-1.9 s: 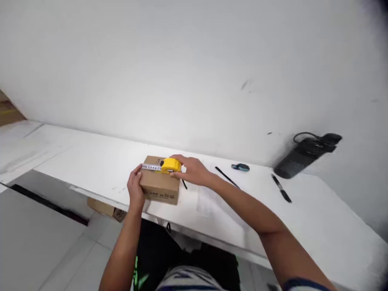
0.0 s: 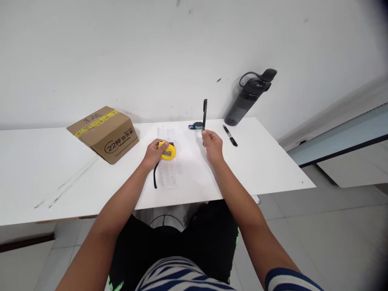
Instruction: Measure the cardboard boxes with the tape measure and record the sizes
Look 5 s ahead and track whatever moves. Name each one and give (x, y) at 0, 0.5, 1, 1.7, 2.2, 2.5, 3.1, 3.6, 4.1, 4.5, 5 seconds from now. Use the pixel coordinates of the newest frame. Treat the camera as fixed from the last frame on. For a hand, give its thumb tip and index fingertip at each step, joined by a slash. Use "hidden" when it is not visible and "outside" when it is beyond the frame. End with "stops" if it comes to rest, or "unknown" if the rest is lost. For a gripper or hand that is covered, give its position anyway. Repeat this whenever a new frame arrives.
thin black pen: (204, 120) (201, 174) (196, 172) stops
left hand: (168, 142)/(166, 144) (174, 148)/(168, 150) (175, 150)/(163, 145) (171, 147)/(170, 140) (168, 145)/(171, 145) (168, 145)/(170, 142) (168, 146)/(168, 143) (168, 146)/(168, 141) (167, 145)/(167, 136) (166, 145)/(169, 141) (164, 144)/(169, 145)
right hand: (203, 132)/(202, 134) (185, 163)/(184, 170) (178, 170)/(182, 178) (180, 167)/(183, 177) stops

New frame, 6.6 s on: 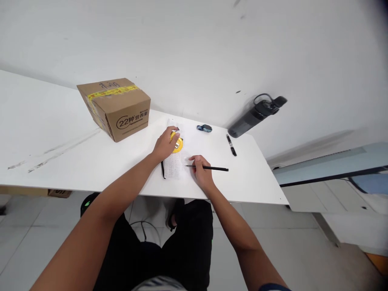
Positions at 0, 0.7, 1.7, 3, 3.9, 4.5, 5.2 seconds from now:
small cardboard box with yellow tape: (116, 108) (116, 108) (113, 113) (135, 133) stops
yellow tape measure: (176, 143) (173, 145) (216, 199) (166, 125) stops
thin black pen: (207, 167) (190, 150) (188, 147) stops
left hand: (179, 133)/(180, 129) (175, 135)/(171, 134) (107, 102)/(65, 83) (105, 110)/(110, 104) (115, 99)/(105, 112) (119, 101)/(110, 109) (119, 101)/(110, 108)
right hand: (199, 154)/(190, 160) (201, 155)/(202, 149) (225, 201)/(214, 183) (165, 131)/(160, 121) (166, 130)/(162, 120) (166, 130)/(163, 120) (167, 130)/(163, 116)

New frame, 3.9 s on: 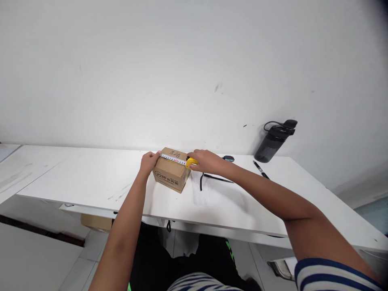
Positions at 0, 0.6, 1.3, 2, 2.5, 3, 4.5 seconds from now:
left hand: (161, 152)/(156, 160) (163, 152)/(158, 158) (163, 153)/(158, 157) (164, 152)/(158, 158) (163, 153)/(158, 157) (163, 153)/(158, 158) (161, 151)/(162, 152)

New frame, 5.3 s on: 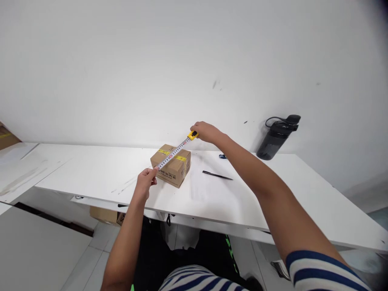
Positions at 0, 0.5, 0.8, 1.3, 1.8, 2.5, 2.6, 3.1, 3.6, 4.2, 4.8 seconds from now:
small cardboard box with yellow tape: (172, 165) (171, 167) (171, 167) (171, 166) (171, 167) (171, 167) (171, 167) (174, 168) (169, 161) (159, 171) (157, 165)
yellow tape measure: (193, 134) (180, 145) (180, 145) (180, 146) (179, 146) (180, 146) (181, 146) (194, 151) (218, 179) (147, 150) (174, 154)
left hand: (158, 168)/(152, 176) (166, 160)/(149, 164) (166, 161)/(152, 163) (166, 162)/(153, 164) (164, 163)/(153, 164) (162, 164)/(152, 164) (161, 165)/(150, 165) (168, 158)/(165, 167) (176, 164)/(168, 151) (149, 160)/(144, 157) (148, 158)/(150, 151)
right hand: (198, 137)/(192, 134) (182, 145)/(179, 143) (182, 144)/(179, 144) (182, 144)/(178, 143) (182, 145)/(178, 144) (185, 146)/(179, 144) (186, 146)/(179, 144) (195, 154)/(193, 147) (212, 181)/(223, 173) (146, 153)/(144, 145) (173, 157)/(168, 151)

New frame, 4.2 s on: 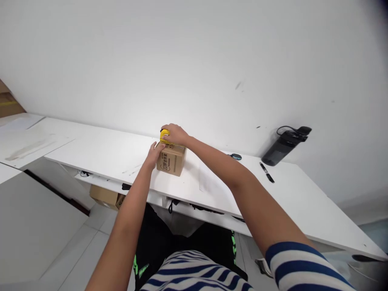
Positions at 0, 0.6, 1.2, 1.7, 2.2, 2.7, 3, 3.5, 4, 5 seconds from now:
small cardboard box with yellow tape: (172, 158) (172, 152) (173, 150) (174, 153) (172, 148) stops
yellow tape measure: (164, 135) (190, 143) (193, 145) (193, 144) (218, 150) (222, 164) (217, 163) (217, 161) (217, 163) (218, 165)
thin black pen: (221, 169) (221, 169) (221, 169) (221, 169) (221, 169) (221, 169) (231, 167) (239, 186) (234, 186) (235, 184)
left hand: (165, 145)/(157, 142) (163, 143)/(165, 137) (164, 143)/(166, 136) (167, 143)/(166, 137) (194, 153)/(196, 132) (226, 160)/(221, 164) (221, 158)/(218, 162) (220, 156)/(218, 161) (220, 158)/(218, 161) (223, 162)/(218, 161)
right hand: (163, 137)/(161, 130) (189, 145)/(184, 139) (194, 148)/(189, 139) (193, 148)/(189, 132) (213, 155)/(221, 136) (229, 165)/(234, 158) (242, 170)/(240, 173) (221, 173)/(222, 182) (218, 176)/(222, 187) (220, 174)/(226, 186)

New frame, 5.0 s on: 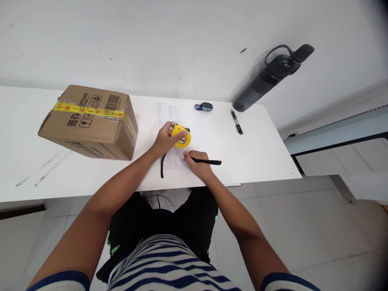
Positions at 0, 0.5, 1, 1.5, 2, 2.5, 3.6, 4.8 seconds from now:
yellow tape measure: (181, 137) (181, 137) (182, 138) (181, 137) (181, 139) (184, 166) (167, 232) (150, 221)
thin black pen: (202, 161) (203, 160) (206, 159) (205, 158) (206, 160) (196, 145) (187, 163) (187, 163)
left hand: (187, 133)/(179, 130) (187, 133)/(180, 132) (188, 133)/(181, 132) (187, 133)/(180, 132) (185, 133)/(179, 133) (192, 175)/(183, 151) outside/(161, 244) (155, 239)/(142, 198)
right hand: (184, 152)/(192, 164) (184, 152)/(190, 165) (185, 151)/(192, 164) (186, 151)/(196, 163) (194, 146)/(195, 144) (197, 146)/(201, 135) (207, 239)/(161, 180) unknown

